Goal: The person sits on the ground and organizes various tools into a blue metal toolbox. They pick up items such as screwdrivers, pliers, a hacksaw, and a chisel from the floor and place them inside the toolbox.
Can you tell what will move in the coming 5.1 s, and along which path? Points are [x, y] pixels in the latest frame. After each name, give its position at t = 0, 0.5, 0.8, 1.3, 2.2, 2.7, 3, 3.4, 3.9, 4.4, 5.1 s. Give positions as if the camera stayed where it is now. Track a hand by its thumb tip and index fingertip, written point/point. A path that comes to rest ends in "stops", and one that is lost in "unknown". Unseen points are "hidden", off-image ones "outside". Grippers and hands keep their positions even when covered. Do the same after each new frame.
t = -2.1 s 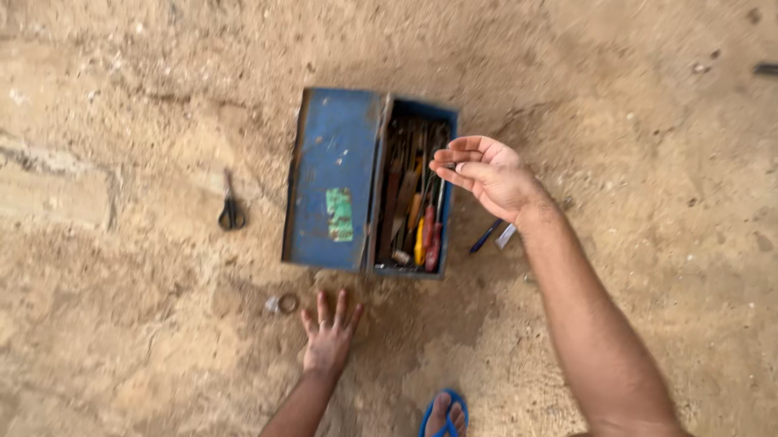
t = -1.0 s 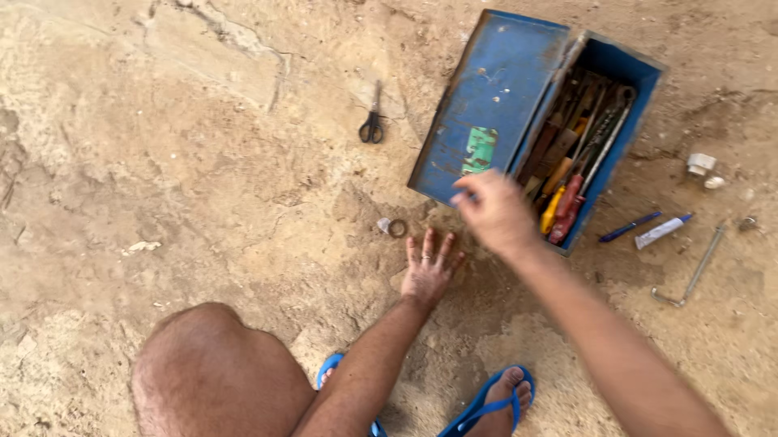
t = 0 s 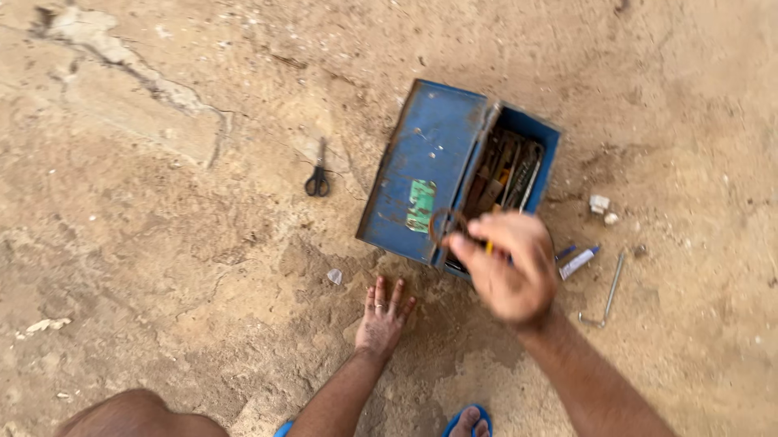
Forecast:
black-handled scissors: [319, 174] [319, 174] [319, 174] [319, 174] [495, 227] [521, 280] [522, 288] [579, 260] [559, 228] [526, 170] [537, 188]
left hand: [384, 334]/[415, 299] [379, 332]/[415, 304] [382, 334]/[417, 303] [384, 343]/[409, 306] [376, 322]/[415, 293] [503, 296]/[507, 273] [504, 313]/[511, 287] [444, 316]/[431, 269] [361, 307]/[396, 266] [344, 307]/[385, 273] [360, 330]/[376, 275]
right hand: [443, 245]/[454, 240] [458, 248]/[459, 247] [450, 254]/[458, 245] [321, 189]/[333, 171] [502, 241]/[498, 236] [528, 309]/[526, 292] [523, 316]/[522, 300] [591, 270]/[588, 257] [558, 241]/[564, 232] [505, 187]/[517, 191] [647, 245]/[649, 241]

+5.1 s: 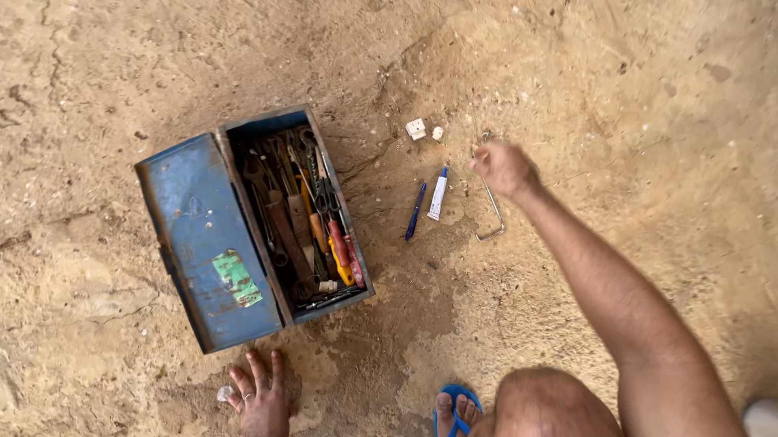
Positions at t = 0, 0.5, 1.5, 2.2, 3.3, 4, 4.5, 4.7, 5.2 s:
blue pen and glue tube: [428, 203] [424, 214] [316, 272] [292, 188] [290, 162] stops
white plug adapter and small white piece: [422, 130] [422, 130] [422, 130] [422, 130] [422, 130] [422, 130] [429, 126] [427, 128] [342, 93]
left hand: [296, 409]/[275, 351] [291, 415]/[272, 354] [270, 389]/[277, 341] [255, 400]/[277, 341] [264, 397]/[279, 345] [292, 390]/[287, 345] [283, 387]/[289, 345] [286, 388]/[288, 346] [281, 375]/[291, 336]
right hand: [473, 163]/[477, 155] [428, 203]/[435, 211] [358, 244]/[339, 243] [308, 174]/[308, 173] [297, 152]/[299, 137] [357, 128]/[366, 131] [427, 146]/[436, 108] [428, 145]/[424, 117] [364, 96]/[342, 68]

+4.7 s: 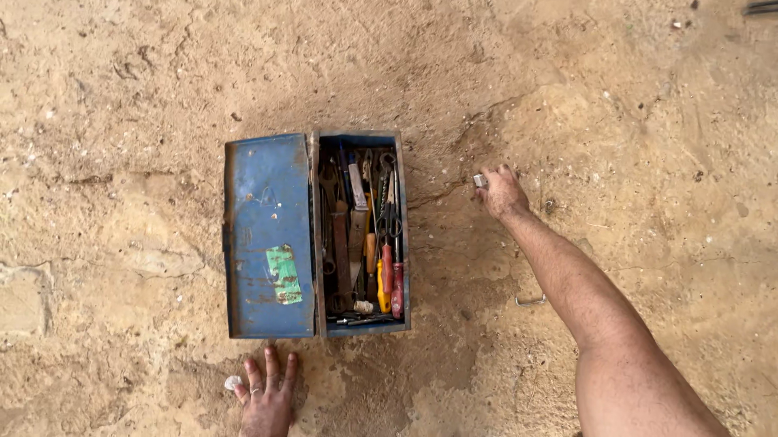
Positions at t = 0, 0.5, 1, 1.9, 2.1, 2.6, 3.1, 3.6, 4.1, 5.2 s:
white plug adapter and small white piece: [480, 181] [436, 141] [453, 266] [347, 173] [336, 178] [330, 188] stops
metal hook bolt: [531, 301] [531, 301] [531, 301] [531, 301] [531, 301] [531, 301] [533, 259] [539, 231] [550, 370] [384, 200]
left hand: [278, 400]/[291, 357] [278, 385]/[297, 347] [273, 381]/[294, 340] [256, 398]/[288, 346] [257, 397]/[288, 346] [279, 397]/[287, 352] [285, 420]/[284, 353] [285, 400]/[291, 344] [305, 355]/[298, 325] [250, 397]/[283, 345]
right hand: [476, 196]/[479, 169] [452, 149]/[437, 119] [484, 288]/[472, 233] [343, 188]/[346, 163] [331, 190]/[338, 162] [476, 188]/[474, 171] [531, 275]/[539, 274] [542, 244]/[544, 248] [591, 385]/[552, 345] [375, 181]/[391, 191]

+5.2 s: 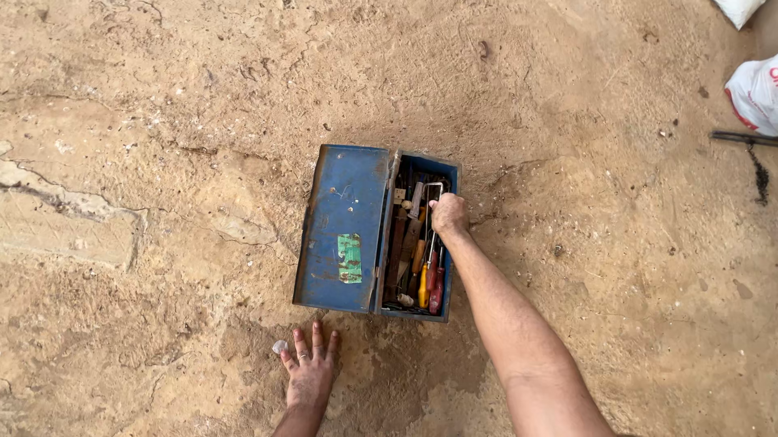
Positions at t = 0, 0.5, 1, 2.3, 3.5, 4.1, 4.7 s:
small thin nail: hidden hidden hidden [506, 287] [518, 318] hidden hidden
left hand: [298, 373]/[333, 330] [302, 369]/[336, 326] [341, 389]/[338, 331] outside/[369, 411] [398, 400]/[387, 366] outside/[380, 405] outside/[405, 429]
right hand: [428, 202]/[439, 213] [445, 350]/[458, 326] outside/[474, 427] [515, 297]/[510, 292] [522, 339]/[525, 325] [400, 274]/[393, 273] [462, 277]/[459, 265]

